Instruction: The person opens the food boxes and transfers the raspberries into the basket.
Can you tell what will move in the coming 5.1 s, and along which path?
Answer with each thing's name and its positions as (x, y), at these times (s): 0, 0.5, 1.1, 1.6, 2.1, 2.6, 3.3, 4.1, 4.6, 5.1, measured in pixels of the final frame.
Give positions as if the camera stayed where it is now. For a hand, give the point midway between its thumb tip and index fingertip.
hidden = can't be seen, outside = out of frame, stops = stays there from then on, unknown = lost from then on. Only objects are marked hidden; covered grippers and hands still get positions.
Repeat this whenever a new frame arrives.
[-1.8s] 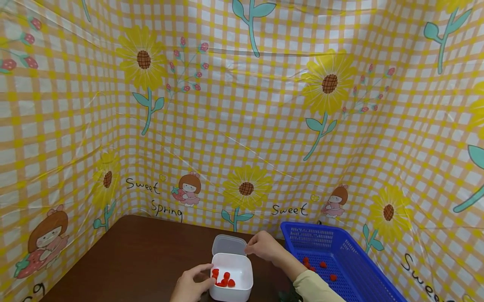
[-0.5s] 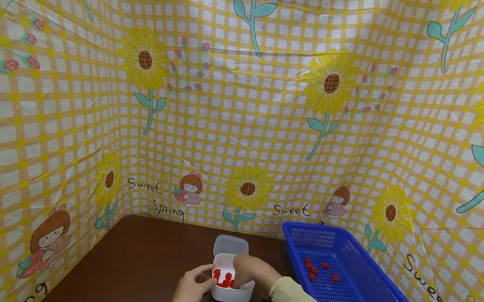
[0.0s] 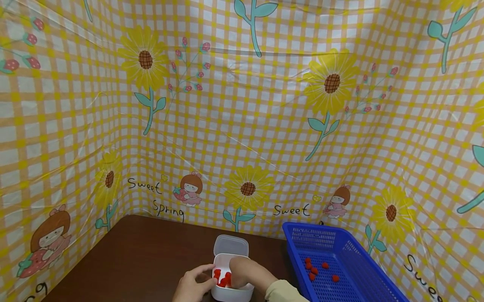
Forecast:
red raspberry: hidden hidden hidden hidden hidden hidden hidden (223, 267) (229, 256) (245, 241)

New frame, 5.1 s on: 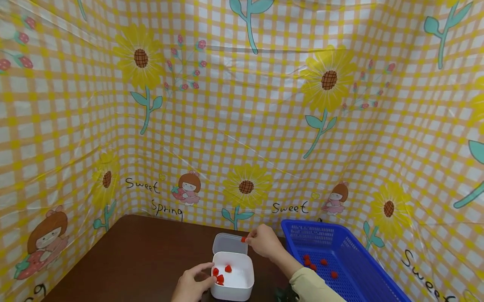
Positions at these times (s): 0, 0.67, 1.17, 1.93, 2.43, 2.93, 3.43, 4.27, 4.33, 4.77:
red raspberry: (244, 239) (274, 229) (295, 235) (312, 251) (317, 261) stops
right hand: (260, 241) (294, 230) (314, 235) (330, 245) (334, 250) (329, 246) (314, 234) (277, 239) (274, 241) (255, 255)

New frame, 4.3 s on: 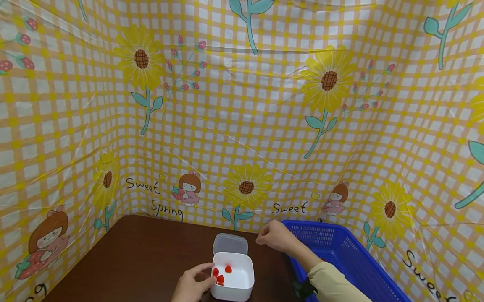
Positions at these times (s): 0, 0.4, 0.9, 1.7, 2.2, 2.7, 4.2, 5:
right hand: (274, 241) (255, 255) (249, 265) unknown

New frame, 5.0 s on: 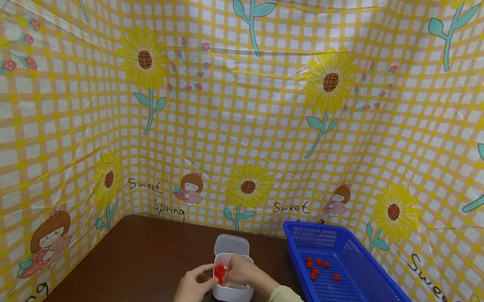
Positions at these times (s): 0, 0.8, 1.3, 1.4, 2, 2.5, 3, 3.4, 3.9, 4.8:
red raspberry: hidden (232, 261) (248, 249) (252, 247) (275, 238) (299, 240) (316, 252) (323, 263) (320, 269) (320, 269)
right hand: (240, 280) (249, 260) (264, 249) (267, 246) (295, 238) (318, 239) (332, 248) (340, 254) (340, 253) (302, 239)

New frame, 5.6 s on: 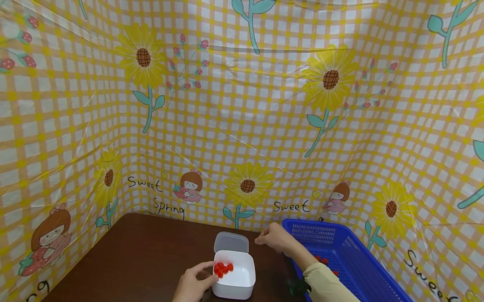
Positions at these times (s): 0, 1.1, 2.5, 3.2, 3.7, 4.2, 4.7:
right hand: (270, 242) (246, 257) (246, 265) (245, 266) (244, 267) (242, 266) (248, 259)

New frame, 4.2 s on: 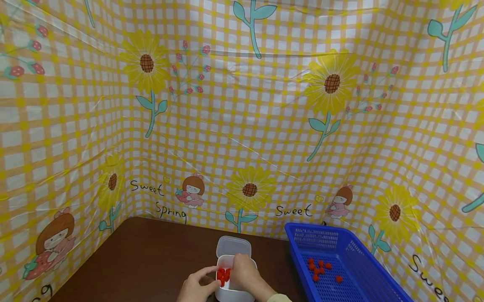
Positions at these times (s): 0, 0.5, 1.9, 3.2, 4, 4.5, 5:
red raspberry: hidden (232, 264) (277, 240) hidden (329, 276) stops
right hand: (245, 270) (250, 263) (296, 239) unknown

